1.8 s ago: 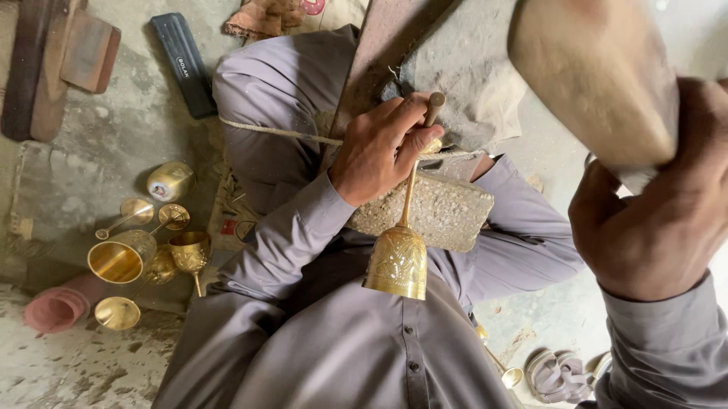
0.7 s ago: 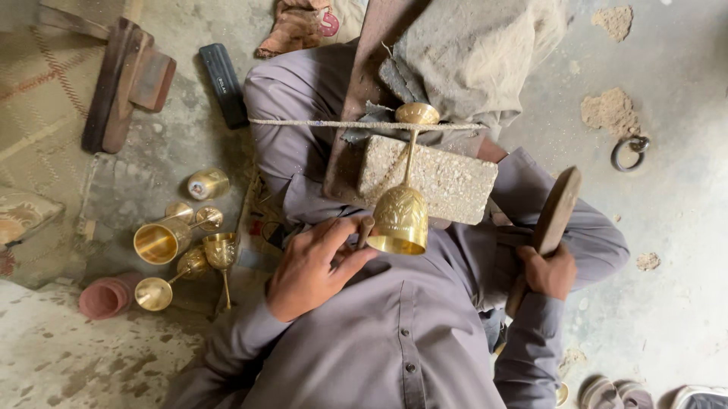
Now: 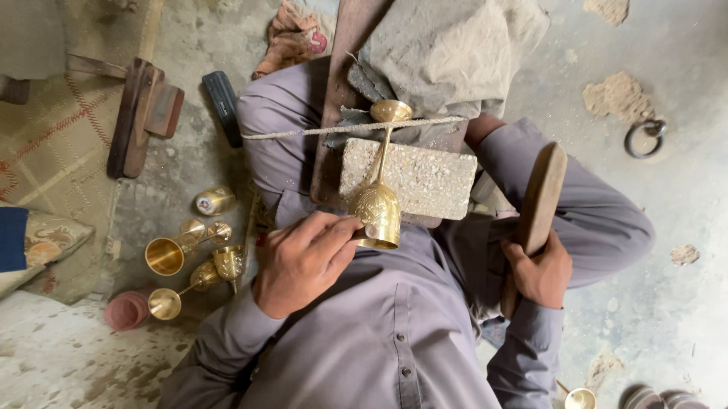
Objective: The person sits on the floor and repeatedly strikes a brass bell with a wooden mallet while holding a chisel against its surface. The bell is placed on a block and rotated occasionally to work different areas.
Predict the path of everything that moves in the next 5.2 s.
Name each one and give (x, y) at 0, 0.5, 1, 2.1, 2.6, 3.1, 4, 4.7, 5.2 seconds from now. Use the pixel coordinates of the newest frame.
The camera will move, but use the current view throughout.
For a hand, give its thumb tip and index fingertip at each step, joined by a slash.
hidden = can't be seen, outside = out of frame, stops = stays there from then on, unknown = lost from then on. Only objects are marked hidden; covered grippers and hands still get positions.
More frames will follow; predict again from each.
wooden mallet stick: (536, 222) (542, 189) (594, 119) (526, 137) (519, 143) (538, 134) (508, 178) (493, 186) (500, 181)
metal chisel: (364, 232) (405, 97) (425, 107) (424, 111) (425, 114) (430, 113) (431, 125) stops
engraved brass goblet: (378, 198) (358, 216) stops
left hand: (351, 241)/(352, 224) (416, 122)/(417, 88) (422, 126)/(427, 94) (420, 129)/(428, 99) (420, 132)/(422, 106) (422, 133)/(429, 104) (418, 138)/(432, 120) (413, 126)/(434, 125) (408, 126)/(433, 123)
right hand: (510, 244)/(531, 231) (516, 215)/(540, 207) (534, 150)/(557, 130) (530, 148)/(539, 133) (534, 169)/(544, 145) (527, 177)/(535, 150) (482, 224)/(508, 198) (488, 228)/(515, 190) (501, 224)/(529, 184)

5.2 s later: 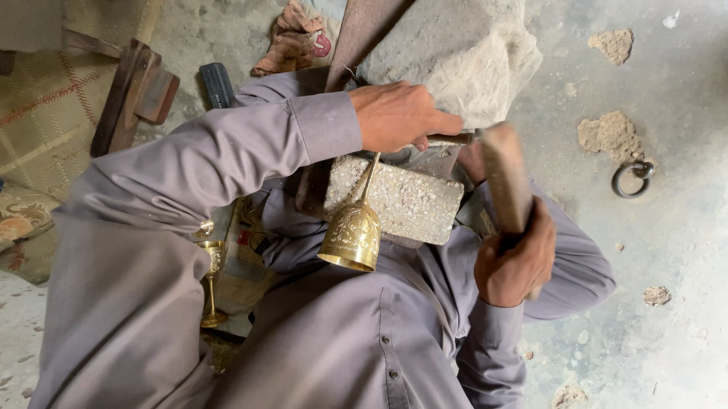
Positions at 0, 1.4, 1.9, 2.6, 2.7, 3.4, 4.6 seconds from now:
wooden mallet stick: (510, 195) (546, 197) (550, 161) (586, 173) (584, 179) (532, 173) (552, 152)
metal chisel: (444, 139) (441, 138) (408, 115) (427, 122) (433, 125) (436, 129) (427, 123)
left hand: (422, 132)/(448, 131) (424, 144)/(446, 130) (411, 135)/(408, 103) (428, 139)/(442, 107) (428, 139)/(447, 112) (427, 141)/(447, 116) (419, 140)/(435, 110)
right hand: (506, 239)/(539, 201) (511, 234)/(539, 206) (568, 212)/(578, 168) (557, 231)/(592, 182) (558, 231)/(593, 185) (546, 223)/(566, 180) (555, 209)/(570, 162)

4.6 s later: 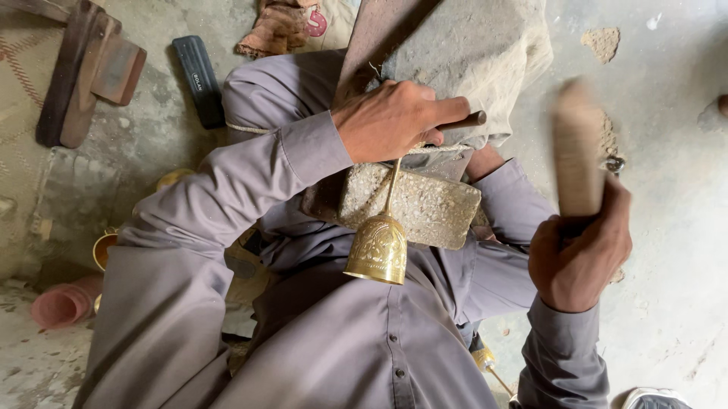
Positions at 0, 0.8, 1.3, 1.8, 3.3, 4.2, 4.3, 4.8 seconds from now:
wooden mallet stick: (579, 165) (563, 138) (522, 97) (498, 89) (419, 240) (511, 221) (505, 215) (539, 217)
metal chisel: (455, 123) (409, 106) (399, 105) (395, 103) hidden (461, 142) (461, 146) (465, 146)
engraved brass goblet: (381, 228) (381, 228) (381, 228) (381, 228) (402, 215) (426, 240) stops
left hand: (443, 139)/(466, 110) (415, 126)/(410, 96) (412, 119)/(398, 107) (405, 119)/(403, 102) (366, 246)/(374, 237) (445, 153)/(474, 134) (444, 149)/(469, 136) (447, 151)/(469, 139)
right hand: (574, 220)/(599, 177) (614, 162)/(614, 108) (585, 102)/(573, 59) (560, 109)/(558, 69) (411, 268)/(427, 244) (479, 252)/(519, 228) (481, 252)/(525, 225) (496, 242)/(549, 220)

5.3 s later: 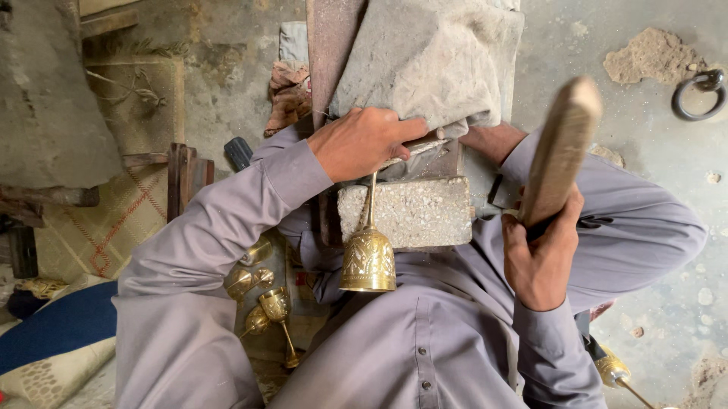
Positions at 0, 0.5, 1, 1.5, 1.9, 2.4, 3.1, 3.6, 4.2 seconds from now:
wooden mallet stick: (554, 168) (527, 161) (527, 158) (526, 186) (537, 165) (515, 115) (487, 110) (504, 144) (578, 122)
metal chisel: (419, 139) (415, 132) (411, 135) (410, 136) (389, 121) (381, 132) (382, 132) (374, 141) (409, 139)
left hand: (411, 153)/(417, 130) (413, 155)/(415, 127) (411, 155)/(412, 128) (411, 153)/(412, 127) (404, 142)/(394, 112) (394, 148)/(382, 117) (393, 147)/(381, 127) (394, 147)/(386, 127) (408, 156)/(414, 128)
right hand: (519, 214)/(561, 170) (523, 209)/(551, 163) (527, 202)/(554, 156) (551, 202)/(563, 160) (558, 204)/(561, 155) (560, 147)/(545, 91) (539, 139)/(527, 94) (545, 160)/(535, 124) (539, 176)/(557, 143)

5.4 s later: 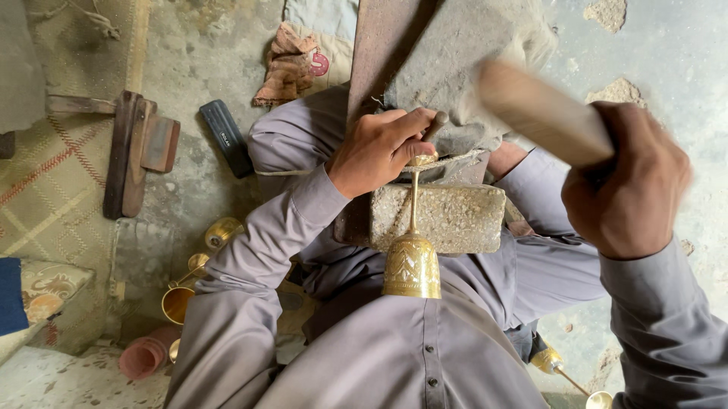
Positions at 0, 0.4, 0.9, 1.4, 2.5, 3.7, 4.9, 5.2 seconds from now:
wooden mallet stick: (569, 131) (564, 129) (566, 138) (558, 158) (566, 234) (533, 236) (597, 162) (603, 177)
metal chisel: (431, 130) (431, 129) (425, 134) (417, 136) (415, 272) (310, 177) (451, 145) (448, 146)
engraved brass goblet: (412, 247) (412, 247) (412, 247) (412, 247) (413, 246) (403, 268) stops
left hand: (438, 151)/(434, 120) (435, 148)/(432, 119) (431, 155)/(424, 127) (423, 150)/(412, 132) (393, 281)/(406, 268) (343, 192)/(320, 167) (446, 165)/(452, 133) (451, 164)/(454, 134)
right hand: (598, 159)/(596, 125) (618, 148)/(610, 113) (589, 139)/(596, 130) (576, 148)/(580, 141) (536, 263)/(559, 248) (513, 261)/(535, 242) (619, 195)/(640, 150) (623, 172)/(631, 147)

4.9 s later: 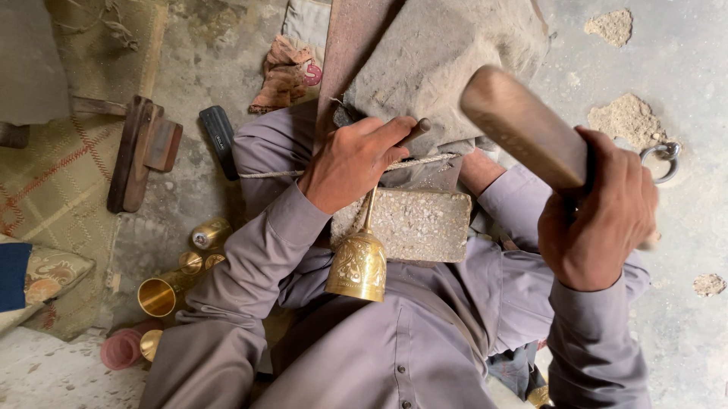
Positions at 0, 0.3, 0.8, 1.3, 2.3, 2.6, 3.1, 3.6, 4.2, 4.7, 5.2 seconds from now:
wooden mallet stick: (548, 148) (553, 163) (548, 159) (535, 144) (569, 179) (577, 172) (589, 145) (600, 146) (589, 133) (544, 131) (498, 140)
metal chisel: (409, 134) (405, 134) (409, 136) (409, 133) (428, 150) (424, 149) (418, 143) (418, 146) (412, 141) (407, 141) (397, 140)
left hand: (407, 154)/(410, 122) (409, 152)/(410, 122) (411, 153)/(414, 122) (410, 151)/(414, 115) (417, 161)/(434, 140) (412, 159)/(429, 139) (407, 158)/(417, 131) (409, 161)/(412, 137) (411, 165)/(404, 135) (409, 164)/(399, 135) (403, 159)/(395, 131)
right hand: (573, 183)/(585, 133) (575, 159)/(574, 130) (571, 181)/(566, 134) (575, 191)/(570, 133) (539, 230)/(582, 172) (540, 211)/(574, 169) (538, 210)/(566, 155) (545, 214)/(587, 161) (564, 198)/(599, 154) (571, 184)/(552, 124) (553, 188)/(528, 125)

